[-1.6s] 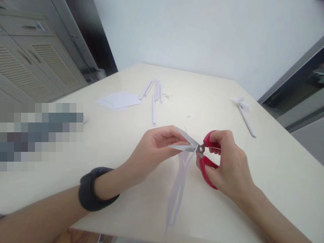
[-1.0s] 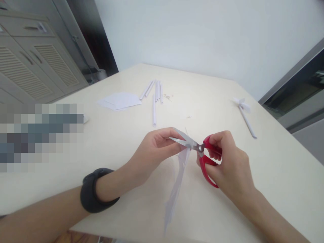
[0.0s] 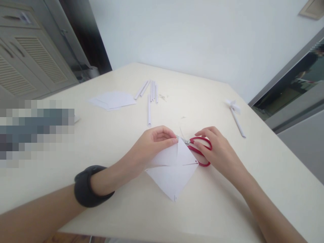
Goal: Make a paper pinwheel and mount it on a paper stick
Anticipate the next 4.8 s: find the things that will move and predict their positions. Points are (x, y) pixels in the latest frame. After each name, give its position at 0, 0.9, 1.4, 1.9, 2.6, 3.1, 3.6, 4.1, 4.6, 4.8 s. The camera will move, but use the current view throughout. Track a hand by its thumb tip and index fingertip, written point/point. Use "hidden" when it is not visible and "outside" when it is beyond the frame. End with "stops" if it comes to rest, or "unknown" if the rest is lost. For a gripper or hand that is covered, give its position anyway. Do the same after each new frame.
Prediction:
red-handled scissors: (193, 146) (200, 153) stops
slit white paper square (pinwheel head): (175, 165) (178, 169) (177, 171) (178, 172) (184, 161) (184, 161) (182, 158) (182, 157) (182, 151) (181, 151)
left hand: (180, 138)/(176, 140) (182, 147)/(180, 143) (181, 147)/(181, 144) (182, 147)/(181, 144) (184, 156)/(183, 149) (185, 154)/(184, 145) (185, 154)/(185, 143) (185, 151)/(185, 142) (182, 146)/(181, 137) (180, 148)/(181, 141)
right hand: (198, 142)/(196, 140) (185, 152)/(183, 149) (183, 153)/(183, 151) (189, 150)/(185, 153) (199, 139)/(196, 142) (194, 148)/(190, 149) (193, 153)/(185, 155) (193, 153)/(185, 155) (193, 149)/(187, 149) (190, 150)/(187, 149)

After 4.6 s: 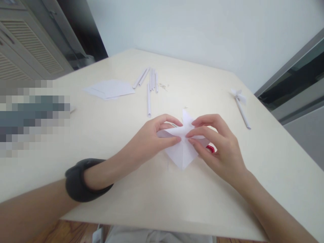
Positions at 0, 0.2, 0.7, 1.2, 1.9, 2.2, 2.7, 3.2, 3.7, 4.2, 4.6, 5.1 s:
slit white paper square (pinwheel head): (183, 141) (182, 141) (182, 142) (182, 143) (182, 143) (181, 143) (182, 136) (180, 133) (180, 135) (180, 133) (180, 134) (182, 140)
left hand: (183, 137)/(182, 127) (181, 138)/(182, 131) (180, 140)/(184, 136) (179, 141)/(183, 136) (179, 141)/(183, 135) (180, 141)/(182, 135) (178, 135)/(178, 129) (177, 132)/(175, 127) (177, 132)/(176, 128) (176, 131)/(177, 127) (176, 131)/(177, 128) (178, 138)/(182, 134)
right hand: (195, 140)/(188, 139) (192, 140)/(188, 140) (191, 141)/(188, 141) (190, 142)/(188, 143) (189, 141)/(187, 142) (190, 140)/(188, 140) (206, 127)/(208, 141) (203, 130)/(201, 135) (204, 128)/(202, 132) (204, 129)/(209, 136) (206, 128)/(202, 138) (189, 138)/(193, 135)

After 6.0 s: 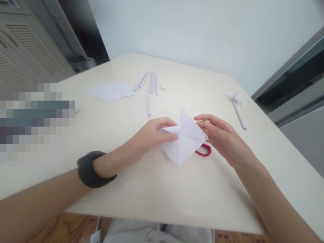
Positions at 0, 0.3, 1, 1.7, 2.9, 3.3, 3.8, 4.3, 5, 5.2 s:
slit white paper square (pinwheel head): (182, 137) (184, 140) (182, 143) (181, 145) (181, 145) (181, 145) (181, 145) (182, 144) (177, 136) (177, 134)
left hand: (180, 136)/(179, 131) (180, 137)/(180, 133) (180, 142)/(183, 139) (180, 143)/(183, 138) (180, 144)/(182, 138) (180, 143)/(183, 133) (178, 143)/(182, 133) (177, 141)/(181, 132) (176, 133)/(178, 126) (175, 134)/(177, 125)
right hand: (206, 120)/(197, 121) (196, 132)/(192, 125) (188, 135)/(188, 134) (185, 142)/(185, 140) (185, 141)/(187, 140) (185, 141)/(189, 141) (185, 141)/(186, 138) (188, 141)/(191, 123) (187, 149)/(187, 151) (188, 143)/(188, 144)

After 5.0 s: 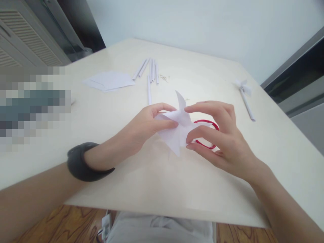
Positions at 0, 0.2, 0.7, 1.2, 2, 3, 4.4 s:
slit white paper square (pinwheel head): (180, 126) (180, 125) (181, 124) (182, 125) (182, 126) (182, 126) (185, 130)
left hand: (179, 123)/(181, 116) (178, 124)/(180, 115) (178, 127)/(182, 118) (181, 127)/(183, 119) (180, 128)/(182, 120) (180, 129)/(182, 120) (182, 131)/(184, 117)
right hand: (191, 141)/(191, 143) (192, 134)/(192, 135) (191, 130)/(191, 135) (190, 131)/(193, 137) (188, 131)/(190, 137) (189, 131)/(191, 136) (190, 134)/(186, 131)

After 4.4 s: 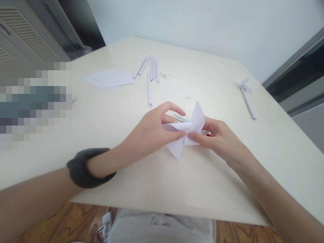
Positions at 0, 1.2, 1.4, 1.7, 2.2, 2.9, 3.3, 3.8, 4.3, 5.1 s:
slit white paper square (pinwheel head): (186, 131) (198, 117) (198, 118) (201, 117) (199, 119) (194, 125) (193, 124) (191, 128) (191, 127) (196, 122)
left hand: (183, 132)/(185, 117) (179, 115)/(176, 113) (181, 118)/(180, 119) (187, 127)/(190, 125) (191, 132)/(185, 129) (197, 147)/(192, 129) (195, 137)/(194, 125) (194, 130)/(193, 126) (194, 131)/(193, 127) (196, 133)/(197, 123)
right hand: (191, 134)/(187, 132) (204, 122)/(201, 125) (204, 122)/(201, 126) (203, 120)/(201, 126) (201, 123)/(196, 123) (195, 127)/(190, 124) (195, 129)/(188, 124) (193, 129)/(188, 125) (194, 129)/(187, 124) (201, 124)/(197, 128)

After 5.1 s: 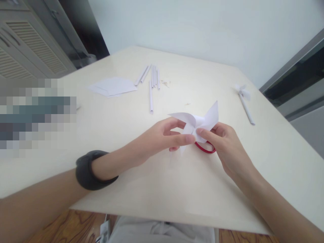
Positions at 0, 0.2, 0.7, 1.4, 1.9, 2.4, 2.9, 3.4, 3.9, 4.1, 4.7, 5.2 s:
slit white paper square (pinwheel head): (195, 127) (197, 125) (197, 126) (196, 127) (195, 129) (193, 131) (191, 132) (191, 131) (191, 131) (190, 132) (194, 125) (193, 128)
left hand: (195, 138)/(197, 128) (192, 126)/(196, 132) (196, 135)/(199, 131) (192, 129)/(199, 130) (197, 145)/(198, 134) (195, 141)/(196, 131) (193, 135)/(194, 129) (191, 135)/(195, 127) (194, 139)/(194, 131) (194, 137)/(194, 133) (189, 123)/(198, 131) (190, 132)/(197, 129)
right hand: (201, 129)/(197, 133) (200, 128)/(198, 134) (199, 131)/(195, 135) (199, 130)/(195, 132) (197, 132)/(192, 130) (195, 135)/(189, 130) (194, 134)/(188, 129) (194, 134)/(189, 129) (193, 133)/(188, 129) (192, 134)/(187, 129) (201, 128)/(195, 130) (197, 130)/(190, 129)

